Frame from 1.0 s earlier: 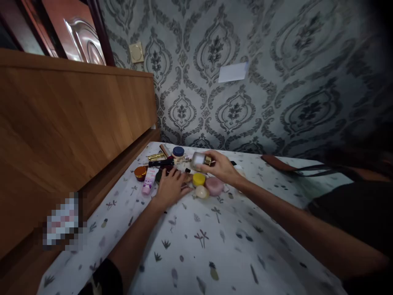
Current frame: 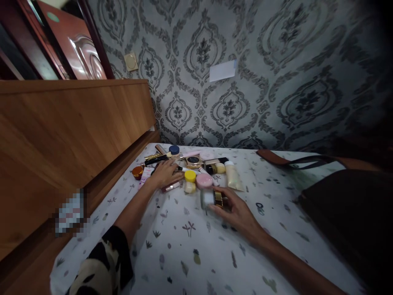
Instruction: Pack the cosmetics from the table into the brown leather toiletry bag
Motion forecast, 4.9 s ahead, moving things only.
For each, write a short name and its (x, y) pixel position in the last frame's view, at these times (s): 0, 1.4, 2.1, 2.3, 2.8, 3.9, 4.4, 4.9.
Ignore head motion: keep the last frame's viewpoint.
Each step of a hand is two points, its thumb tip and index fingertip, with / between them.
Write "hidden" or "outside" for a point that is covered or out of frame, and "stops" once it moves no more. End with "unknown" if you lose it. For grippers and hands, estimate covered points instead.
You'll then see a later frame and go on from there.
frosted glass jar with gold lid: (211, 199) (212, 199) (211, 199) (211, 200) (212, 199) (219, 200) (221, 212) (224, 225)
left hand: (183, 175)/(179, 170) (168, 163)/(166, 159) (172, 180)/(173, 174) (173, 176)/(175, 171) (180, 176)/(182, 164) (220, 190)/(213, 174) (226, 222)/(225, 199) (233, 230)/(227, 203)
right hand: (210, 203)/(210, 190) (210, 202)/(210, 189) (209, 204)/(209, 189) (210, 205)/(210, 189) (211, 205)/(209, 189) (211, 209)/(211, 189) (238, 198)/(231, 187) (239, 203)/(229, 191)

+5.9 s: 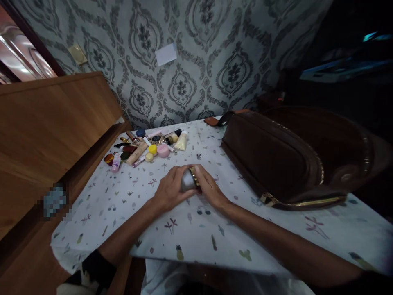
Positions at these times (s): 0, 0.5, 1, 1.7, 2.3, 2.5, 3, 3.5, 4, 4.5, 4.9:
frosted glass jar with gold lid: (190, 180) (191, 182) (186, 178) (191, 181) (187, 178) (184, 179) (184, 177) (187, 180) (185, 178) (256, 153) outside
left hand: (195, 190)/(190, 167) (199, 193)/(190, 173) (192, 184)/(186, 171) (198, 192)/(187, 171) (185, 174)/(184, 170) (178, 167)/(185, 172) (182, 170)/(182, 170) (197, 193)/(182, 169) (193, 187)/(181, 167) (266, 171)/(232, 136) (252, 134)/(285, 127)
right hand: (195, 166)/(186, 171) (195, 170)/(194, 181) (191, 172)/(185, 168) (195, 164)/(192, 175) (186, 179)/(184, 171) (185, 186)/(182, 170) (185, 184)/(184, 167) (192, 166)/(189, 181) (185, 182)/(185, 165) (264, 168)/(262, 130) outside/(391, 110)

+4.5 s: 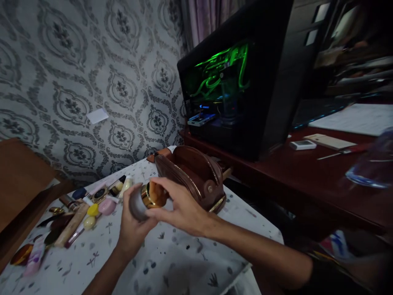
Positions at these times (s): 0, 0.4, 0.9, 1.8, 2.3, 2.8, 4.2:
frosted glass jar with gold lid: (148, 199) (199, 160) (190, 163) (174, 164) (164, 173) stops
left hand: (158, 210)/(139, 186) (161, 174)/(177, 164) (153, 166)/(162, 164) (152, 191)/(157, 173) (154, 192)/(155, 173) stops
right hand: (144, 215)/(145, 183) (200, 150)/(196, 155) (188, 158)/(192, 156) (171, 174)/(175, 164) (159, 176)/(162, 172) (165, 175)/(168, 171) (161, 174)/(165, 170)

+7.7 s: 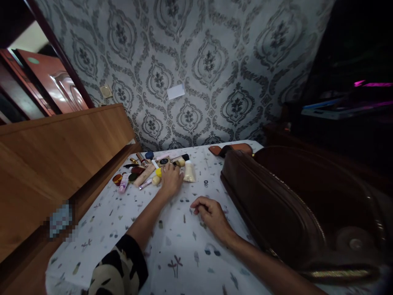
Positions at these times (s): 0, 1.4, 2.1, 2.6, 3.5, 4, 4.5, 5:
small jar with yellow lid: (158, 173) (158, 173) (158, 173) (158, 173) (158, 173) (158, 173) (153, 181) (155, 179)
left hand: (182, 173)/(179, 172) (151, 164)/(149, 161) (152, 169)/(149, 164) unknown

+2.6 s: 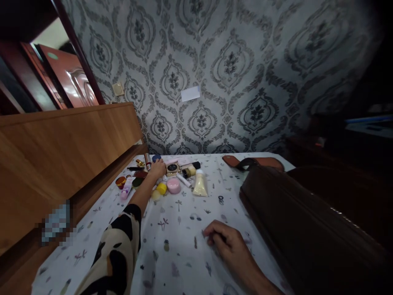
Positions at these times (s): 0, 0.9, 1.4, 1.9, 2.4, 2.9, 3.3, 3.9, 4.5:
small jar with yellow lid: (161, 189) (161, 189) (161, 189) (158, 193) (164, 195) (213, 258) (217, 273) (269, 287) outside
right hand: (213, 236)/(204, 239) (211, 236)/(204, 239) (211, 236)/(203, 239) (212, 237)/(203, 239) (212, 237)/(202, 237) (209, 221)/(202, 214) (217, 214)/(201, 209) (196, 256)/(192, 220) (198, 237)/(206, 218)

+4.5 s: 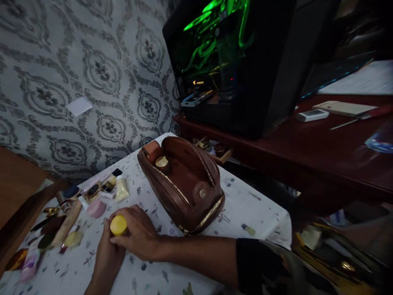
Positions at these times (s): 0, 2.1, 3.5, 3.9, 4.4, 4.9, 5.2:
small jar with yellow lid: (119, 226) (122, 230) (140, 210) (131, 217) (134, 215) stops
round pink jar: (96, 209) (96, 209) (98, 209) (100, 252) (107, 252) (106, 234) (97, 234)
left hand: (109, 215)/(120, 212) (114, 217)/(121, 222) (102, 207)/(99, 199) (103, 265)/(107, 232) (78, 239)/(99, 228) (109, 236)/(107, 228) (90, 227)/(95, 223)
right hand: (109, 243)/(112, 221) (111, 242)/(114, 222) (130, 217)/(137, 211) (113, 229)/(112, 217) (95, 252)/(103, 233) (107, 236)/(112, 227) (103, 239)/(108, 237)

